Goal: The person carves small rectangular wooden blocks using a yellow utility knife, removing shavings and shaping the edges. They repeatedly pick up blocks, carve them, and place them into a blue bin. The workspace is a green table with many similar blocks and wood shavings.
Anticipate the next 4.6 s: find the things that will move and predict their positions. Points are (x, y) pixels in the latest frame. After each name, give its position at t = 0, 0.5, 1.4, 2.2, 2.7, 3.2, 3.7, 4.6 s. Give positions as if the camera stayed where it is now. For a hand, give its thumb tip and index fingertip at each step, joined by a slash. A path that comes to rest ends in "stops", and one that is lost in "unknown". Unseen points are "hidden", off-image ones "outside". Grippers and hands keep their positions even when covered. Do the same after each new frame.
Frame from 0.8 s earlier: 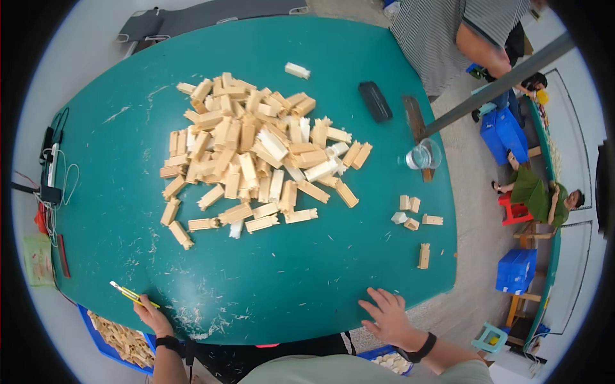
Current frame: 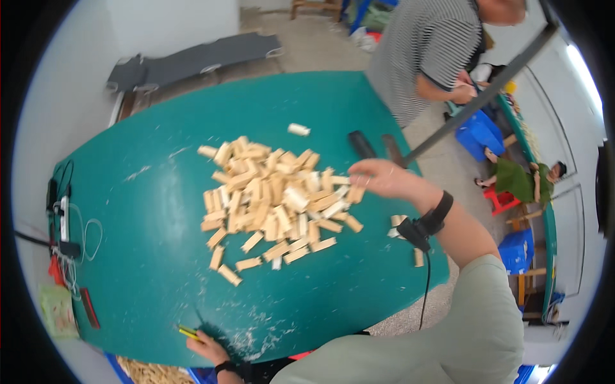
yellow utility knife: (189, 333) (198, 339) (195, 341) (191, 342) (189, 335) (191, 333) (199, 335) (206, 340)
pile of wooden blocks: (272, 197) (274, 202) (264, 261) (274, 272) (275, 271) (271, 277) (265, 267) (240, 283)
white rectangular block: (299, 130) (299, 130) (299, 130) (275, 202) (269, 210) stops
left hand: (198, 334)/(197, 337) (208, 339)/(205, 339) (205, 339)/(201, 340) (202, 340)/(199, 342) (200, 335)/(199, 339) (202, 333)/(201, 335) (208, 335)/(204, 337) (214, 337)/(205, 336)
right hand: (348, 180)/(348, 173) (262, 160)/(275, 141) (279, 176)/(283, 163) (286, 233)/(278, 217) (331, 185)/(337, 174) (310, 239)/(311, 227) (260, 157)/(268, 145) (206, 267)/(200, 261)

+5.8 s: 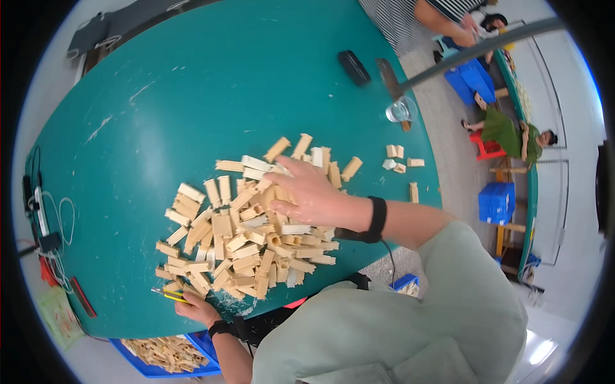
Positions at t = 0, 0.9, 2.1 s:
yellow utility knife: (174, 296) (154, 300) hidden
pile of wooden blocks: (250, 226) (325, 209) (347, 235)
left hand: (184, 293)/(185, 297) (165, 296)/(162, 296) (169, 292)/(162, 285)
right hand: (279, 203)/(274, 174) (323, 217)/(329, 185) (425, 219)/(438, 217)

